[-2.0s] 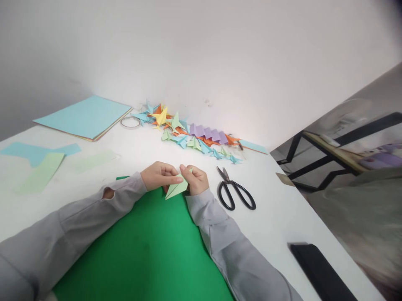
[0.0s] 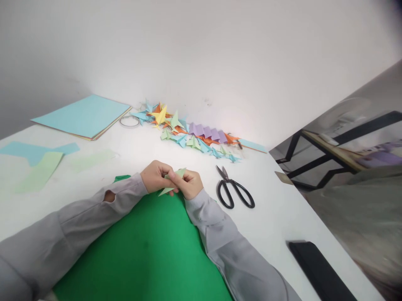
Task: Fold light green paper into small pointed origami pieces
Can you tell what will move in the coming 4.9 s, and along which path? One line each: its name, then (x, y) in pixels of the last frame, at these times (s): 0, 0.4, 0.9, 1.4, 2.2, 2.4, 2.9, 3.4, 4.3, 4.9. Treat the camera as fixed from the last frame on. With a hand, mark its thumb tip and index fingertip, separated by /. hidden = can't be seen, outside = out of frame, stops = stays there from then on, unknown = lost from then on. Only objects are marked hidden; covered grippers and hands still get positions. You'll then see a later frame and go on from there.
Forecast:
light green origami piece: (174, 180) (173, 177) (177, 175) (176, 171) (170, 167) (171, 168) (171, 167) (170, 166) (173, 172) (172, 171)
left hand: (182, 189)/(175, 185) (183, 173)/(177, 181) (182, 169)/(176, 179) (179, 166)/(172, 168) (176, 162)/(168, 165) (176, 165)/(170, 165) (177, 165)/(170, 165) (176, 167)/(173, 162) (178, 175)/(167, 170) (177, 175)/(166, 171)
right hand: (169, 172)/(173, 185) (181, 162)/(179, 184) (181, 164)/(185, 181) (184, 161)/(181, 178) (173, 170)/(175, 168) (177, 167)/(178, 169) (173, 171)/(176, 170) (173, 171)/(175, 170) (177, 165)/(183, 173) (178, 164)/(181, 174)

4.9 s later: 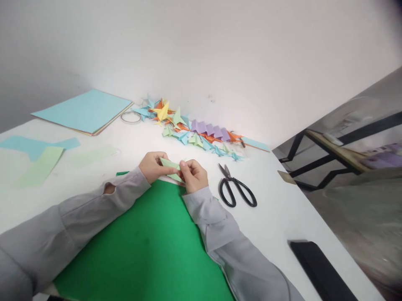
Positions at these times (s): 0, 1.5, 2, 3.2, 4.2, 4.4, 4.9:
right hand: (180, 160)/(182, 171) (180, 162)/(184, 172) (180, 162)/(184, 172) (180, 162)/(182, 173) (176, 164)/(179, 173) (178, 163)/(182, 172) (176, 164)/(178, 182)

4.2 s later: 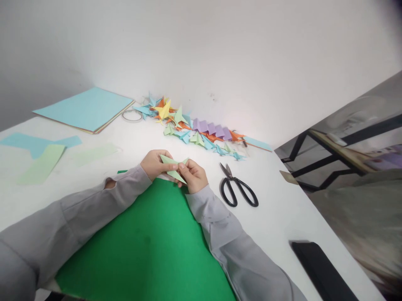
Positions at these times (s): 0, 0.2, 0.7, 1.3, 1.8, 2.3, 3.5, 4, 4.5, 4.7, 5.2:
light green origami piece: (175, 168) (176, 168) (177, 171) (176, 173) (175, 176) (175, 172) (176, 168) (174, 169) (176, 170) (177, 163) (181, 160)
left hand: (182, 168)/(171, 163) (183, 166)/(173, 161) (182, 169)/(174, 164) (182, 162)/(174, 163) (183, 165)/(175, 166) (183, 162)/(174, 165) (183, 172)/(179, 164) (184, 172)/(175, 166) (185, 175)/(179, 171) (184, 168)/(177, 164) (184, 168)/(178, 163)
right hand: (178, 163)/(181, 172) (180, 161)/(183, 171) (177, 163)/(180, 180) (175, 165)/(182, 187) (171, 168)/(182, 186) (177, 162)/(182, 185) (182, 159)/(182, 179) (180, 161)/(182, 183) (189, 156)/(181, 173) (188, 157)/(180, 178) (179, 162)/(176, 175)

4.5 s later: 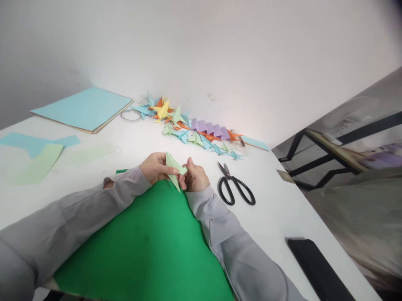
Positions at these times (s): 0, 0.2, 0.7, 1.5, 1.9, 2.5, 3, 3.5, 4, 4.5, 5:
light green origami piece: (175, 169) (175, 162) (179, 160) (185, 165) (185, 167) (188, 168) (181, 171) stops
left hand: (183, 174)/(177, 170) (182, 167)/(176, 163) (182, 167)/(176, 163) (179, 165)/(181, 155) (182, 169)/(182, 163) (184, 166)/(182, 167) (182, 162)/(173, 164) (183, 165)/(175, 166) (182, 160)/(174, 166) (182, 165)/(174, 167) (181, 164)/(174, 168)
right hand: (187, 156)/(179, 172) (187, 157)/(179, 177) (177, 162)/(175, 174) (183, 157)/(182, 174) (182, 158)/(181, 177) (180, 162)/(180, 171) (178, 167)/(178, 171) (178, 169)/(177, 173) (173, 169)/(175, 174) (178, 165)/(176, 173) (178, 166)/(176, 172)

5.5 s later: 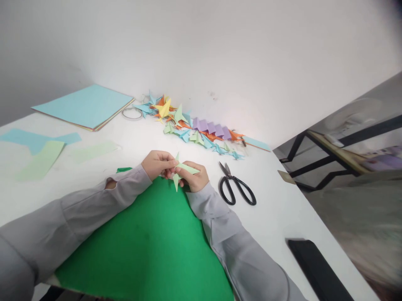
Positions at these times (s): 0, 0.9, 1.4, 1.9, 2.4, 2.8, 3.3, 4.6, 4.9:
light green origami piece: (180, 171) (182, 172) (181, 174) (184, 178) (187, 178) stops
left hand: (184, 162)/(174, 168) (184, 163)/(176, 170) (187, 167)/(173, 172) (188, 173)/(178, 179) (190, 174)/(179, 182) (192, 172)/(177, 179) (190, 173)/(179, 179) (186, 177)/(176, 179) (183, 178)/(177, 181)
right hand: (174, 168)/(175, 173) (178, 168)/(178, 171) (175, 171)/(174, 176) (176, 178)/(176, 180) (178, 179)/(179, 183) (177, 176)/(177, 180) (182, 173)/(182, 177) (179, 169)/(181, 179) (177, 170)/(181, 181)

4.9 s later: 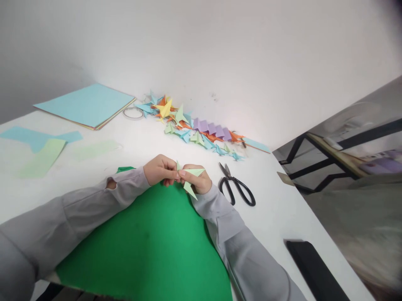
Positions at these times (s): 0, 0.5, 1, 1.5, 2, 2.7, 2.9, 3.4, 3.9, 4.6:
light green origami piece: (188, 177) (187, 179) (188, 178) (189, 176) (188, 173) (184, 171) (185, 171) (186, 171) (188, 168) (181, 174)
left hand: (184, 177)/(177, 180) (183, 167)/(173, 176) (184, 157)/(176, 174) (186, 174)/(177, 177) (184, 170)/(177, 174) (185, 180)/(176, 183) (188, 181)/(179, 184) (185, 179)/(180, 184) (191, 175)/(180, 181) (188, 166)/(175, 170)
right hand: (178, 170)/(181, 181) (176, 173)/(178, 181) (177, 169)/(178, 180) (180, 165)/(181, 181) (183, 161)/(182, 180) (178, 166)/(174, 184) (180, 162)/(179, 182) (178, 164)/(176, 184) (185, 156)/(183, 179) (187, 155)/(183, 172)

